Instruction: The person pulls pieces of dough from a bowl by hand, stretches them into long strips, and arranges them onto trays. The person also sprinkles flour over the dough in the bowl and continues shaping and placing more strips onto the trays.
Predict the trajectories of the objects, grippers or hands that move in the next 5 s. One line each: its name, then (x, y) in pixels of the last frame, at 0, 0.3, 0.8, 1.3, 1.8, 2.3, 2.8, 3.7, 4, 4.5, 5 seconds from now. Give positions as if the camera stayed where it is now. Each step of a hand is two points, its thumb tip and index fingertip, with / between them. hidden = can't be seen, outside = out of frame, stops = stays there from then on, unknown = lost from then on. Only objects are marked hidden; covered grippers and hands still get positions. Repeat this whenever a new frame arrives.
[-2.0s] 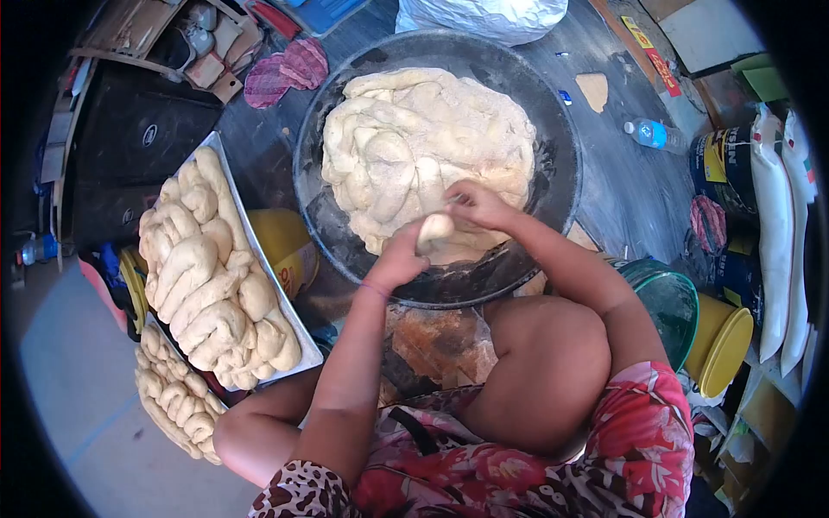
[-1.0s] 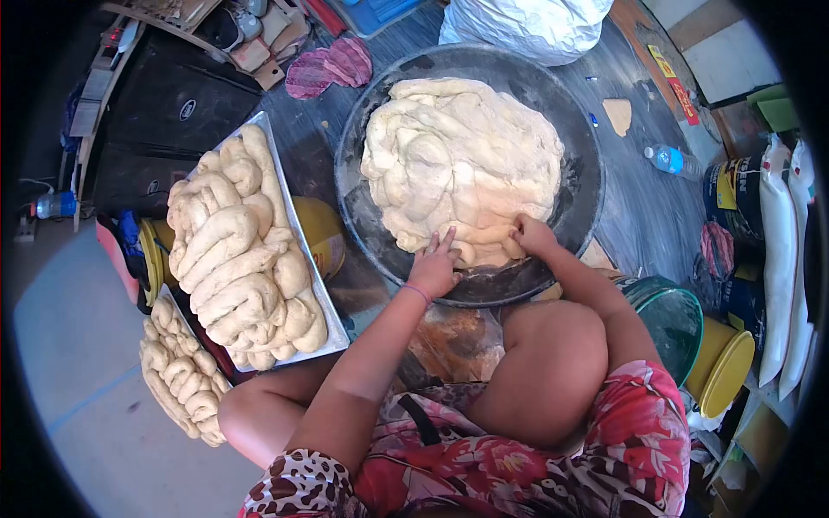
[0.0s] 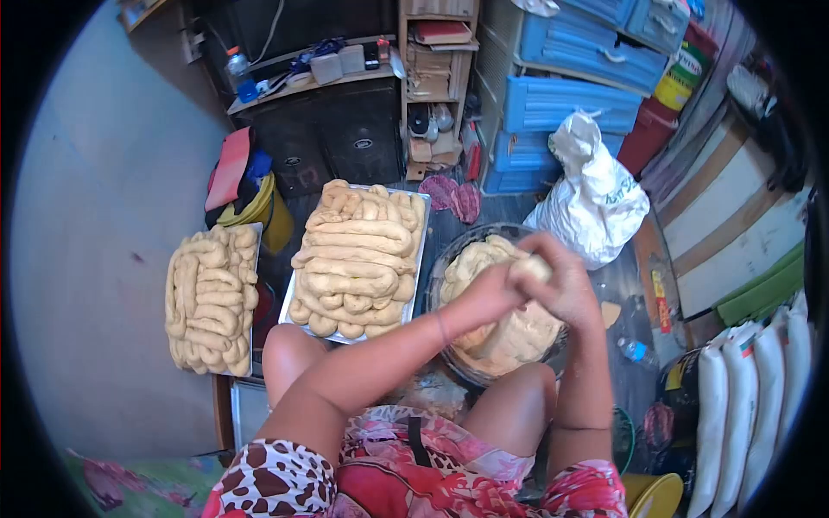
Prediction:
long dough strip: (521, 282) (482, 243) (406, 245) (431, 218) (339, 208) (304, 220) (304, 212) (320, 239) (316, 248) stops
left hand: (536, 288)/(534, 258) (564, 133)/(553, 110) (311, 178)/(312, 179) (341, 214)/(340, 208) (337, 215)/(370, 233) (277, 191)/(287, 193) (301, 203)/(309, 200) (326, 260)/(314, 238) (395, 287)/(388, 257) (430, 334)/(435, 315) (436, 345)/(444, 325)
right hand: (520, 274)/(524, 243) (431, 280)/(461, 239) (498, 247)/(491, 245) (497, 225)/(499, 202) (358, 153)/(346, 152) (385, 210)/(397, 197) (329, 223)/(340, 201) (396, 322)/(409, 287) (488, 302)/(502, 290) (465, 315)/(464, 301) (460, 315)/(463, 311)

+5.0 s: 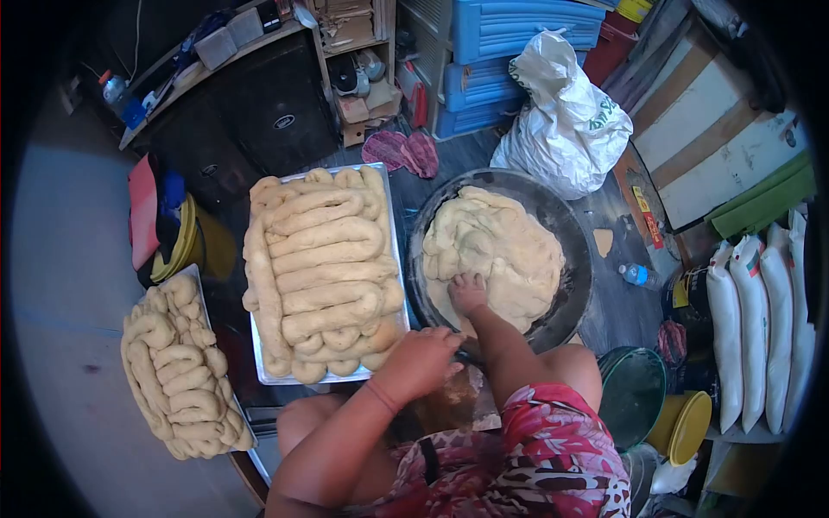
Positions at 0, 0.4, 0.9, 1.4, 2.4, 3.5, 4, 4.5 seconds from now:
long dough strip: hidden (509, 234) (465, 229) (407, 272) (641, 193) (500, 288) stops
green plastic bucket: (631, 395) (631, 395) (631, 395) (631, 395) (631, 395) (631, 395) (603, 432) (601, 419)
left hand: (456, 364)/(457, 335) (456, 396)/(460, 364) (482, 320)/(453, 264) (439, 310)/(451, 311) (488, 322)/(507, 298) (624, 381)/(644, 351) (590, 401)/(618, 382) (592, 385)/(617, 364)
right hand: (452, 288)/(454, 282) (522, 216)/(528, 214) (469, 269)/(471, 240) (474, 318)/(459, 293) (744, 239)/(752, 201) (553, 412)/(550, 397) (578, 377)/(571, 375) (572, 362)/(564, 353)

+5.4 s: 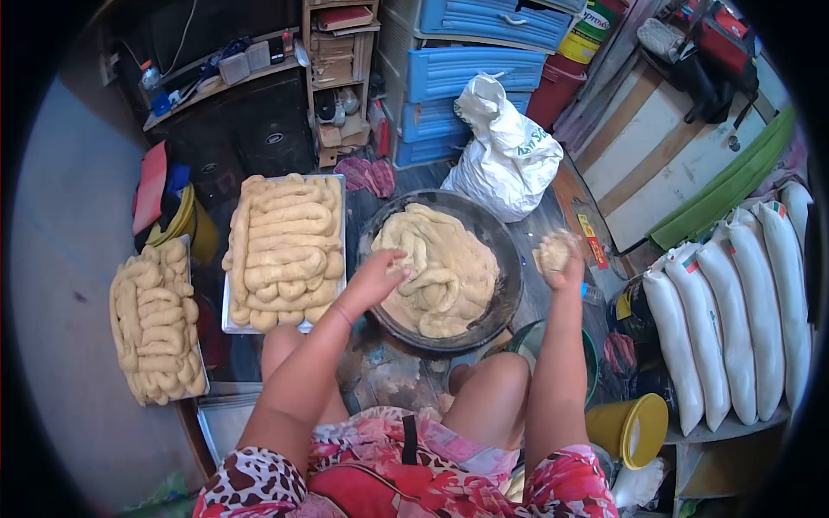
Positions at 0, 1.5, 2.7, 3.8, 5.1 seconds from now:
long dough strip: (434, 285) (409, 278) (324, 108) (180, 282) (194, 208)
left hand: (409, 272)/(403, 252) (384, 310)/(383, 296) unknown
right hand: (567, 233)/(560, 227) (410, 288)/(418, 270) (398, 331)/(394, 321) (260, 241)/(250, 212) (218, 175)/(212, 166)

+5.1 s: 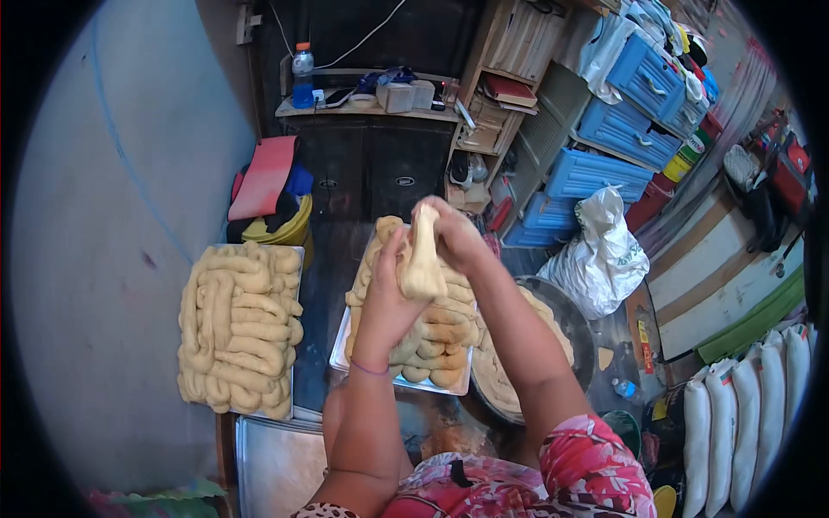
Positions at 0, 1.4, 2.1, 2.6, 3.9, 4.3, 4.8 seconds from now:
long dough strip: (422, 259) (410, 271) (407, 280) (410, 286) (413, 266) stops
left hand: (442, 282)/(402, 225) (432, 317)/(414, 293) (431, 317)/(412, 301) (421, 311)/(405, 296) (428, 307)/(407, 286) (444, 318)/(430, 292) (450, 326)/(438, 298)
right hand: (422, 223)/(414, 209) (409, 238)/(419, 219) (393, 245)/(401, 231) (399, 244)/(401, 236) (448, 265)/(454, 249) (506, 349)/(515, 351) (469, 348)/(480, 355)

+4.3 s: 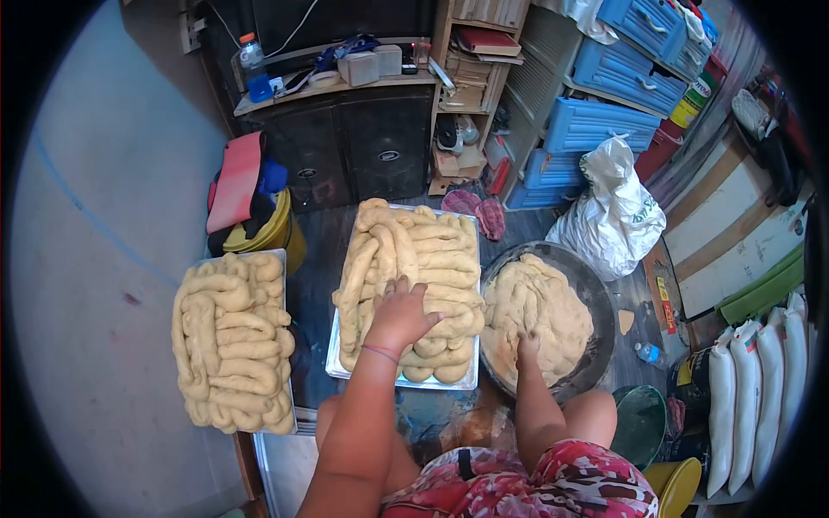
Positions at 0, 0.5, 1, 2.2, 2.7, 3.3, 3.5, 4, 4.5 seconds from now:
left hand: (439, 314)/(421, 284) (447, 321)/(431, 290) (459, 326)/(446, 297) (471, 325)/(460, 296) unknown
right hand: (518, 327)/(529, 327) (480, 328)/(493, 332) (496, 334)/(523, 325) (524, 349)/(535, 345) (519, 345)/(528, 345) (514, 347)/(525, 346) stops

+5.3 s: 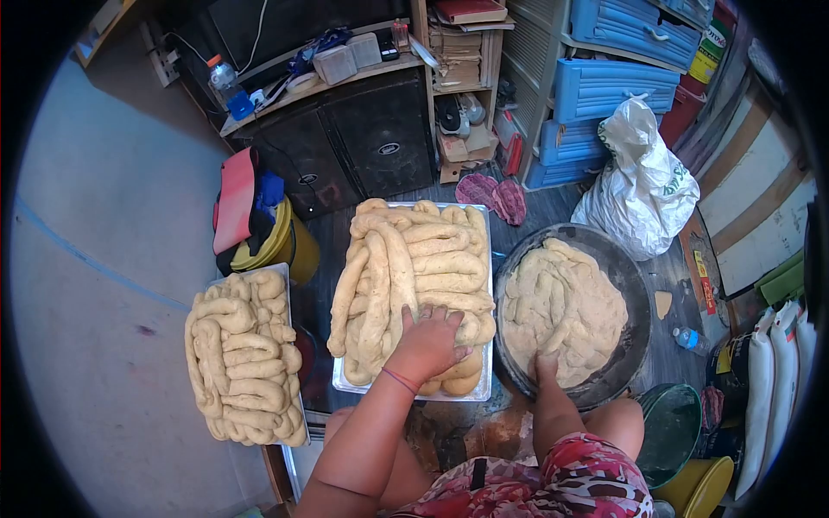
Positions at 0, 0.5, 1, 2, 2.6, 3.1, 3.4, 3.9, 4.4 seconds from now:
long dough strip: hidden (569, 316) (592, 302) (551, 275) (550, 274) (567, 311) (579, 338) (608, 344) (629, 337)
left hand: (467, 346)/(456, 314) (469, 349)/(458, 312) (488, 356)/(481, 318) (511, 356)/(511, 323) (521, 365)/(519, 332) (529, 382)/(533, 350) (544, 391)/(563, 342) (577, 349)/(569, 343) (623, 361)/(610, 364)
right hand: (538, 348)/(552, 346) (579, 307)/(571, 305) (612, 294)/(605, 295) (550, 272)/(552, 256) (551, 277)/(553, 267) (557, 353)/(556, 347) (567, 386)/(562, 376) (645, 355)/(644, 344) (654, 326)/(654, 319)

